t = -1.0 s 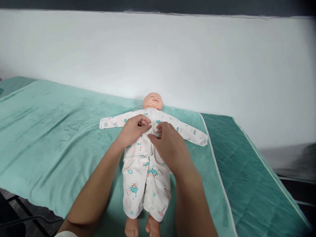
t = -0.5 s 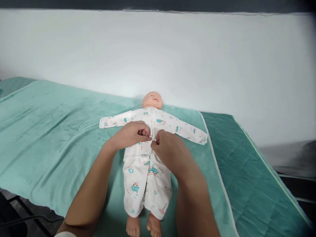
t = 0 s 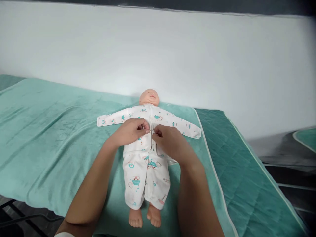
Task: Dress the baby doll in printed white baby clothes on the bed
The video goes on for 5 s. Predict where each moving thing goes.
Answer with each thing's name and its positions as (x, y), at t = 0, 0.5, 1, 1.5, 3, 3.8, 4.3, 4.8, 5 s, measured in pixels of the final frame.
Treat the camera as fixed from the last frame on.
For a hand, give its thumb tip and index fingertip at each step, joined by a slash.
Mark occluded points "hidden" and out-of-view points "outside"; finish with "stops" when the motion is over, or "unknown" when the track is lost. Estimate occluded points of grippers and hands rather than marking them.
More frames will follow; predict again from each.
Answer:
right hand: (157, 135)/(160, 140) (156, 128)/(157, 133) (153, 126)/(154, 135) (154, 124)/(154, 133) (152, 127)/(153, 133) (149, 128)/(150, 133) (152, 126)/(152, 130) (156, 125)/(156, 127) (155, 126)/(155, 128)

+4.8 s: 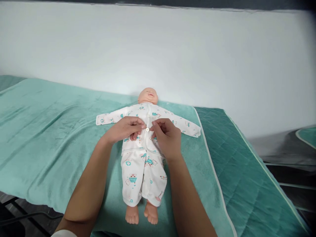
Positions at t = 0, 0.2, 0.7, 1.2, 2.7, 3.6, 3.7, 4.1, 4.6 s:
left hand: (147, 126)/(144, 132) (148, 127)/(146, 132) (143, 115)/(147, 114) (149, 113)/(152, 106) (144, 113)/(152, 112) (141, 115)/(147, 116) (140, 115)/(147, 116) (138, 121)/(145, 124) (140, 123)/(145, 130)
right hand: (154, 122)/(154, 125) (152, 123)/(153, 126) (157, 122)/(153, 118) (150, 123)/(149, 112) (151, 126)/(148, 115) (153, 124)/(148, 119) (155, 124)/(149, 120) (158, 122)/(153, 128) (154, 125)/(149, 130)

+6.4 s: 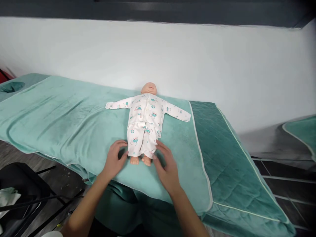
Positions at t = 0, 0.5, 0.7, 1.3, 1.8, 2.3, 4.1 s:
left hand: (126, 150)/(128, 144) (126, 157)/(128, 156) (121, 159)/(124, 158) (147, 158)/(149, 153) (141, 155)/(145, 154) (136, 161)/(142, 157) (131, 122)/(130, 127)
right hand: (157, 155)/(156, 145) (141, 156)/(137, 155) (141, 163)/(138, 162) (154, 156)/(152, 156) (154, 162)/(152, 162) (161, 158)/(160, 156) (162, 119)/(159, 124)

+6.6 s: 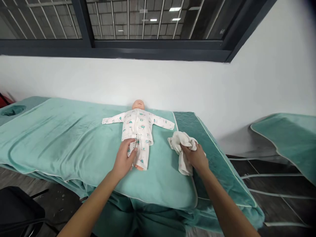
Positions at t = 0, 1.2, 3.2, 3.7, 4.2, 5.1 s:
crumpled white leaf-print garment: (183, 149) (181, 140) stops
left hand: (135, 148)/(136, 140) (138, 110)/(141, 109) unknown
right hand: (183, 145)/(191, 141) (142, 112)/(140, 110) unknown

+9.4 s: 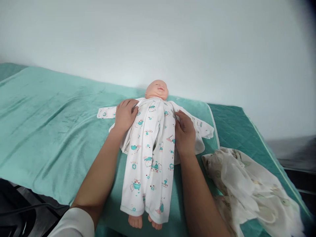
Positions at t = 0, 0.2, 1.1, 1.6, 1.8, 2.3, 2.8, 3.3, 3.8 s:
baby doll: (152, 144) (152, 144) (152, 144) (152, 144) (151, 146) (153, 146) (164, 143) (155, 150) (155, 146)
printed white buttoned baby shirt: (173, 116) (172, 116) (172, 116) (126, 132) (125, 131) (126, 131) (134, 129) (130, 136) (129, 135)
printed white baby pants: (150, 161) (150, 161) (150, 161) (150, 161) (150, 161) (150, 161) (159, 165) (153, 168) (153, 162)
left hand: (137, 108)/(139, 103) (134, 108)/(138, 101) (131, 107)/(137, 101) (124, 106)/(129, 103) (123, 105)/(126, 100) (123, 104)/(126, 104) (116, 111)/(119, 106) (126, 110)/(129, 104) (127, 111)/(129, 105)
right hand: (177, 122)/(175, 113) (176, 117)/(171, 108) (170, 109)/(165, 103) (152, 106)/(148, 101) (133, 108)/(133, 106) (131, 112)/(129, 108) (143, 101)/(142, 98) (131, 109)/(131, 106) (178, 118)/(180, 112)

